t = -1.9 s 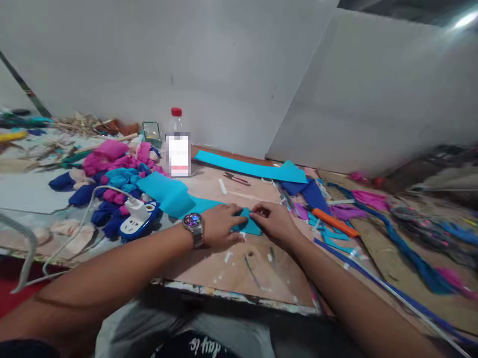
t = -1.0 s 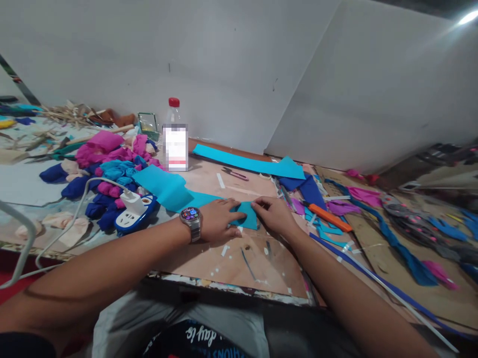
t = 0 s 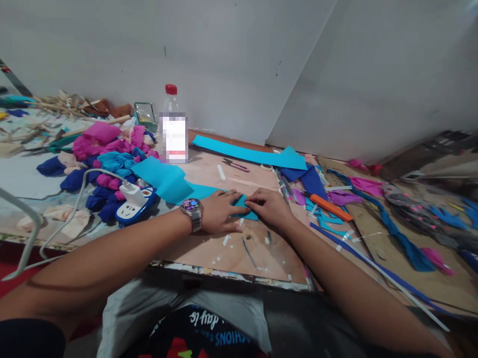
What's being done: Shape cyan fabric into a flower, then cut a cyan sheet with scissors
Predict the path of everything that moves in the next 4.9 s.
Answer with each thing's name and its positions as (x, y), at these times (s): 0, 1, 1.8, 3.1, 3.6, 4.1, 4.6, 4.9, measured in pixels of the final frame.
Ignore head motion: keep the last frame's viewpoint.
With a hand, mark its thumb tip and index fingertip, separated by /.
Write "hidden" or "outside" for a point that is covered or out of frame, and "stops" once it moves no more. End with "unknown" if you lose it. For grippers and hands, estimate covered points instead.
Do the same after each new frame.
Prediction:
left hand: (243, 231)/(249, 211) (242, 222)/(244, 203) (240, 220)/(241, 206) (240, 216)/(248, 197) (241, 218)/(247, 199) (242, 218)/(248, 207) stops
right hand: (247, 202)/(244, 203) (254, 203)/(242, 202) (255, 201)/(244, 201) (254, 202)/(242, 201) (257, 203)/(246, 204) stops

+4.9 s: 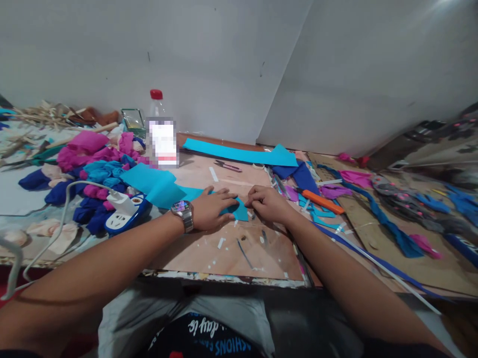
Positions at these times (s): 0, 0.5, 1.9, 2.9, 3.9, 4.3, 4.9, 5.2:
left hand: (234, 217)/(240, 205) (233, 214)/(238, 205) (234, 217)/(239, 204) (234, 218)/(238, 205) (230, 216)/(237, 201) (231, 216)/(234, 201) (231, 216)/(232, 202) (231, 216)/(236, 195)
right hand: (253, 202)/(245, 208) (251, 201)/(242, 196) (243, 200)/(243, 204) (243, 205)/(238, 198) (243, 204)/(236, 199) stops

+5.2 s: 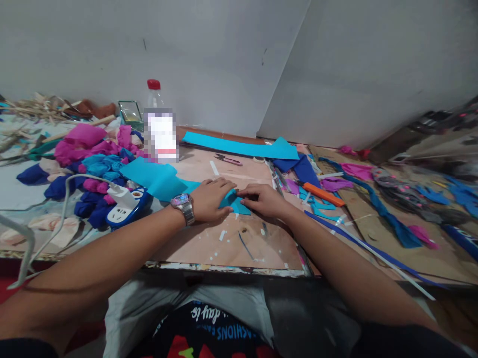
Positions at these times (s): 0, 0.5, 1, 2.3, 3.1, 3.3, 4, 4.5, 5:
left hand: (232, 209)/(237, 188) (231, 209)/(236, 192) (231, 209)/(236, 192) (232, 207)/(234, 192) (232, 208)/(236, 195) (231, 207)/(236, 193) (234, 197)/(236, 195) (235, 189)/(234, 188) (232, 187)/(232, 189)
right hand: (242, 200)/(235, 196) (250, 200)/(237, 201) (260, 205)/(250, 212) (245, 201)/(236, 195) (247, 202)/(241, 198) (248, 202)/(244, 203) (251, 202)/(243, 205) (246, 196)/(241, 192) (238, 198)/(236, 196)

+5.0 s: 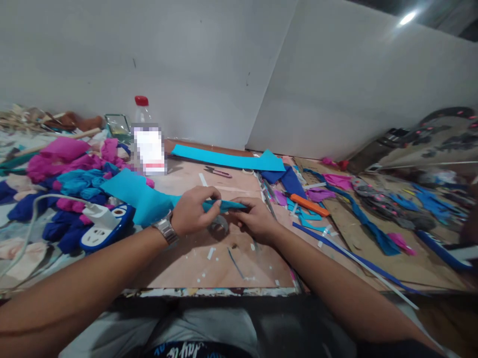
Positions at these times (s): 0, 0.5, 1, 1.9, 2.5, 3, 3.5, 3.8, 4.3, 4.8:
left hand: (219, 201)/(219, 202) (217, 201)/(216, 204) (219, 205)/(218, 208) (223, 208)/(224, 209) (225, 207)/(226, 209) stops
right hand: (226, 211)/(224, 209) (225, 211)/(225, 193) (230, 210)/(224, 205) (231, 211)/(225, 209) stops

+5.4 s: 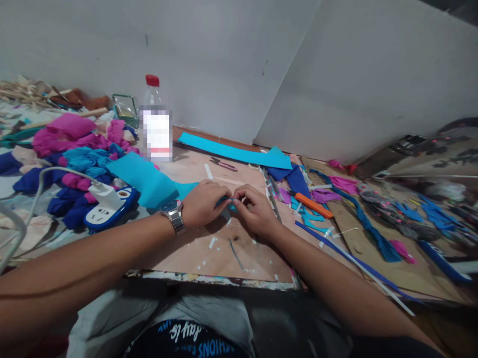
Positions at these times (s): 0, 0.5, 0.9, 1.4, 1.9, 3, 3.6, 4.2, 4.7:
left hand: (232, 201)/(229, 202) (233, 202)/(229, 203) (232, 200)/(229, 202) (233, 200)/(230, 201) (232, 197)/(230, 202) (234, 196)/(230, 203) (227, 199)/(232, 203) (232, 196)/(229, 202) (225, 186)/(222, 194)

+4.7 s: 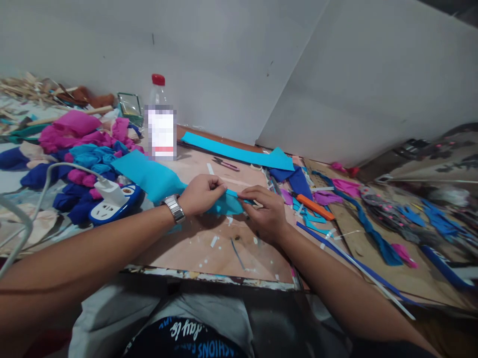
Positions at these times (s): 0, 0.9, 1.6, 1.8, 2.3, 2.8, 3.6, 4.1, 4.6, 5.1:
left hand: (228, 185)/(224, 194) (237, 194)/(235, 200) (237, 195)/(237, 199) (238, 196)/(236, 199) (237, 197)/(234, 198) (235, 200)/(234, 201) (234, 199)/(233, 202) (233, 194)/(227, 205) (235, 195)/(235, 197) (237, 199)/(236, 199)

